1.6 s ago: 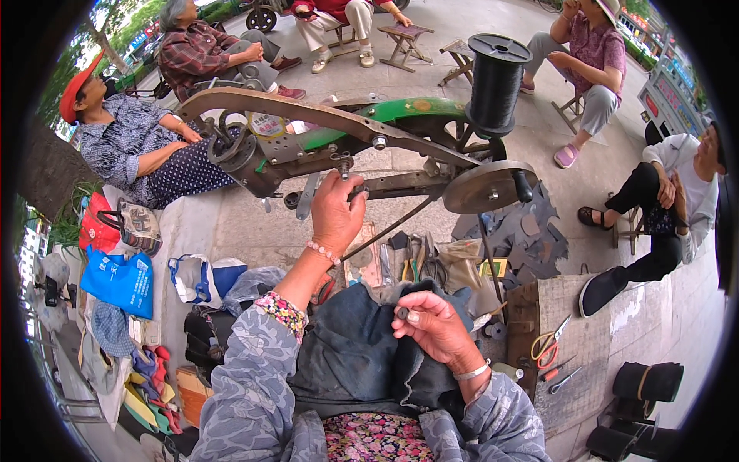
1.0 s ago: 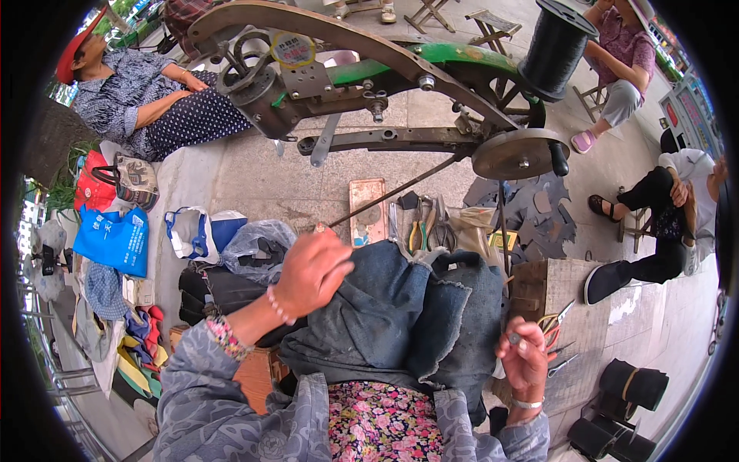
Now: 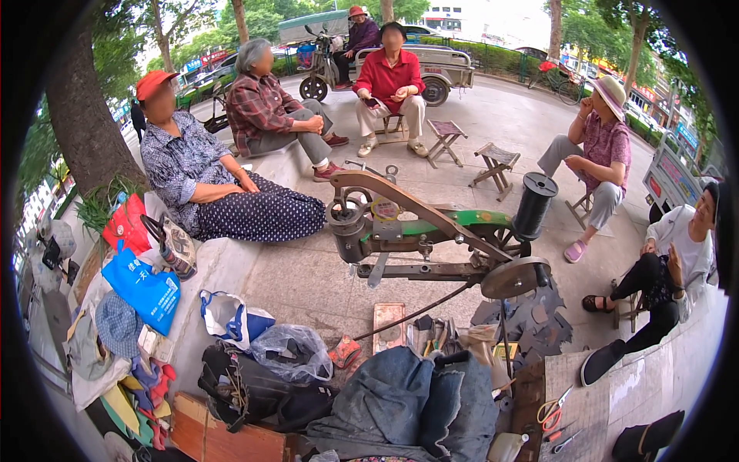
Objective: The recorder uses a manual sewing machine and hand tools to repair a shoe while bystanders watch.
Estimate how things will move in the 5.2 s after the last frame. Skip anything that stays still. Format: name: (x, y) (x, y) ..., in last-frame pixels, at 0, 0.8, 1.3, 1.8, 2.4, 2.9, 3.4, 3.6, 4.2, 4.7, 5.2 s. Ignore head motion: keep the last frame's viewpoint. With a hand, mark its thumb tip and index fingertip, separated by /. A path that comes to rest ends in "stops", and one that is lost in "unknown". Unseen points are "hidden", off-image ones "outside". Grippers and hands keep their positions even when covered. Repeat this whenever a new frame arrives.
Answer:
small round metal bobbin: hidden hidden hidden hidden hidden outside hidden hidden hidden (515, 406) (492, 407)
left hand: (267, 453)/(272, 452) (264, 461)/(270, 459) outside outside outside outside (276, 449)/(293, 439) (314, 432)/(336, 418) (379, 374)/(387, 367) (360, 350)/(361, 347) (383, 357)/(384, 342)
right hand: outside outside outside/(452, 461) outside outside outside outside outside outside (521, 410)/(521, 400) (494, 410)/(500, 406)

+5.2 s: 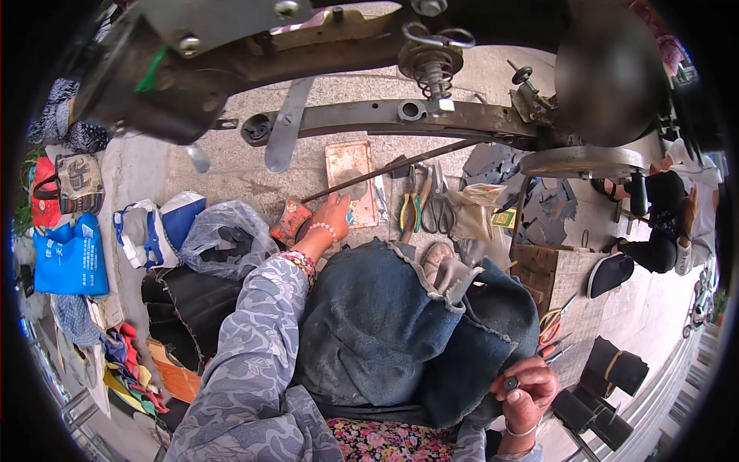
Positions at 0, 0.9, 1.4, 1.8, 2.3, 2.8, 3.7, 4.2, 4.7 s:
small round metal bobbin: (510, 383) (515, 401) (521, 409) (531, 401) (529, 399) (534, 399) stops
rusty cream rectangular tin lid: (351, 182) (351, 182) (351, 182) (351, 182) (351, 182) (351, 182) (349, 183) (356, 182) (407, 189)
left hand: (346, 222)/(345, 200) (366, 215)/(363, 186) (386, 215)/(396, 188) (344, 219)/(344, 199) (343, 216)/(343, 209) (351, 220)/(351, 214) (349, 222)/(351, 223) (355, 214)/(358, 212) (403, 217)/(399, 212)
right hand: (513, 393)/(521, 381) (516, 409)/(524, 401) (524, 417)/(530, 409) (535, 409)/(540, 398) (534, 408)/(540, 397) (537, 408)/(546, 395) (541, 400)/(545, 394) stops

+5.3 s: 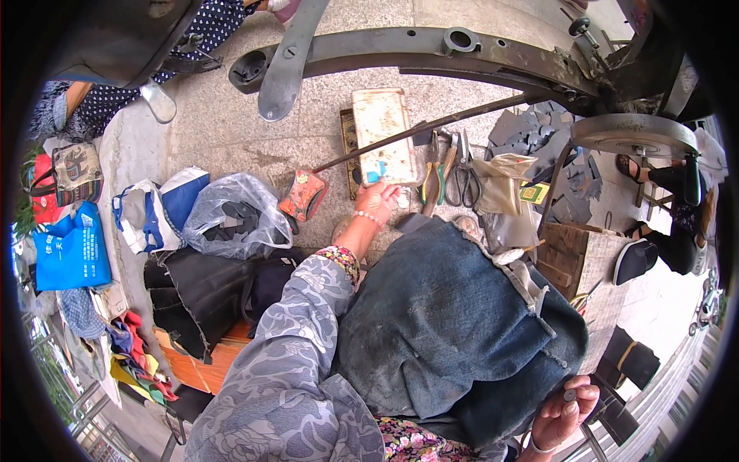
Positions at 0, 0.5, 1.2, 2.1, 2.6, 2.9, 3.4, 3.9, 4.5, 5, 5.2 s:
small round metal bobbin: (569, 395) (570, 394) (571, 394) (574, 390) (509, 335) hidden hidden hidden hidden hidden hidden
rusty cream rectangular tin lid: (385, 136) (370, 153) (364, 160) stops
small red tin box: (305, 196) (305, 196) (305, 196) (307, 191) (260, 228) outside (440, 460) (455, 414) (459, 412) stops
red patterned tin lid: (303, 194) (303, 194) (303, 194) (305, 187) (255, 219) (316, 453) (444, 452) (459, 404) (460, 398) (456, 418) (458, 413)
left hand: (386, 178)/(382, 175) (365, 191)/(372, 193) (355, 193)/(366, 205) (317, 205)/(293, 169) (272, 247)/(226, 181) (316, 421)/(287, 402) (407, 429)/(465, 407) (424, 407)/(481, 380) (446, 411)/(497, 397) (444, 408)/(488, 407) (439, 403)/(488, 404)
right hand: (574, 398)/(578, 391) (575, 400)/(578, 390) (577, 402)/(581, 388) (579, 399)/(581, 385) (528, 342)/(526, 326) (543, 320)/(516, 320) (520, 362)/(506, 353) (464, 410)/(481, 333) (455, 392)/(479, 333) (456, 397)/(478, 347) (455, 397)/(479, 349)

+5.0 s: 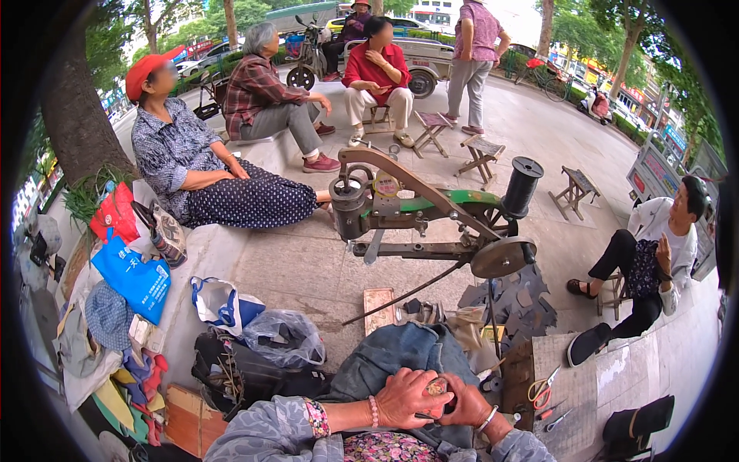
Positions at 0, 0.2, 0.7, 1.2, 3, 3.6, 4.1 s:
small red tin box: (434, 398) (436, 400) (432, 399) (432, 398) (416, 394) stops
red patterned tin lid: (431, 392) (432, 392) (419, 393) (419, 391) (336, 352) (347, 371) (355, 378)
left hand: (427, 418)/(451, 395) (424, 416)/(453, 397) (439, 418)/(449, 391) (432, 415)/(442, 395) (333, 345)/(338, 337) (340, 359)/(350, 350) (352, 368)/(361, 357)
right hand: (436, 419)/(442, 375) (435, 417)/(442, 376) (432, 420)/(444, 371) (427, 420)/(443, 375) (436, 423)/(444, 375) (476, 399)/(470, 367) (464, 396)/(458, 388)

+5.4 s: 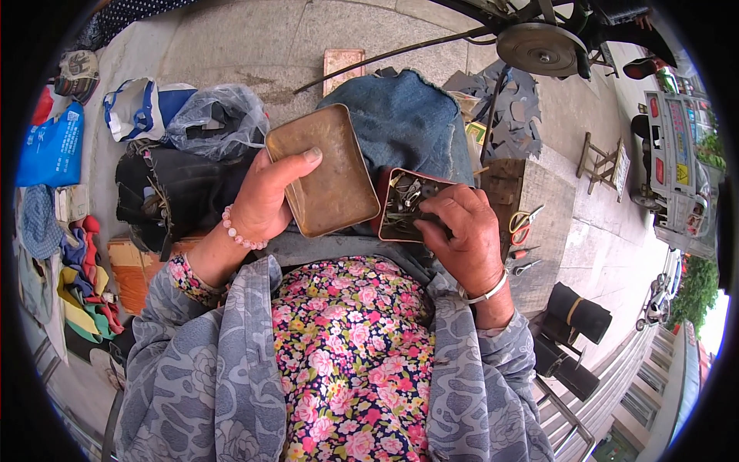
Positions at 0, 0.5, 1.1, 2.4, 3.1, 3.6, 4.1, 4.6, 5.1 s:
red patterned tin lid: (322, 170) (321, 168) (316, 168) (413, 201) (408, 211) (396, 213) (397, 208) (417, 209) (429, 206)
left hand: (314, 155)/(328, 135) (313, 151)/(328, 133) (311, 160)/(321, 137) (392, 240)/(446, 182) (393, 248)/(430, 194) (381, 241)/(421, 186) (382, 235)/(417, 182) (403, 238)/(445, 193) (418, 235)/(464, 190)
right hand: (429, 226)/(430, 208) (430, 223)/(436, 205) (417, 216)/(424, 197) (471, 209)/(471, 200) (466, 209)/(462, 199) stops

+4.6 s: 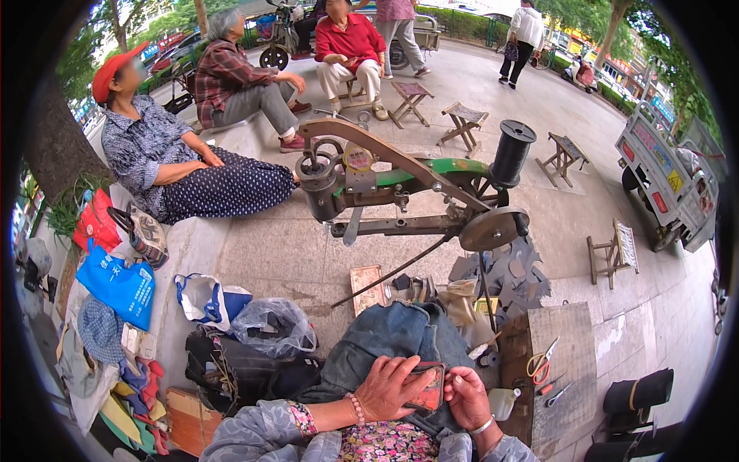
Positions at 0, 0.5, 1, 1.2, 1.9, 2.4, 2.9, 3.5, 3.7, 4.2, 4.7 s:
small red tin box: (421, 387) (421, 387) (417, 387) (418, 393) (412, 394) (413, 393) (413, 400) (289, 320) (309, 327) (344, 326) (338, 321)
red patterned tin lid: (419, 387) (427, 383) (414, 383) (415, 388) (410, 396) (411, 396) (412, 402) (286, 316) (308, 325) (343, 324) (337, 318)
left hand: (415, 407)/(433, 372) (426, 404)/(448, 366) (424, 390)/(431, 348) (423, 403)/(438, 361) (418, 409)/(424, 359) (421, 409)/(423, 364) (408, 417)/(422, 367) (282, 314)/(284, 310) (307, 320)/(307, 324) (341, 324)/(334, 331) (329, 331)/(327, 330)
right hand: (460, 378)/(457, 372) (460, 378)/(458, 371) (458, 379)/(456, 372) (461, 382)/(458, 375) (435, 407)/(435, 381) (422, 418)/(439, 397) (426, 424)/(439, 400) (446, 408)/(447, 389) (450, 401)/(449, 391) (462, 405)/(461, 401) (457, 394)/(452, 391)

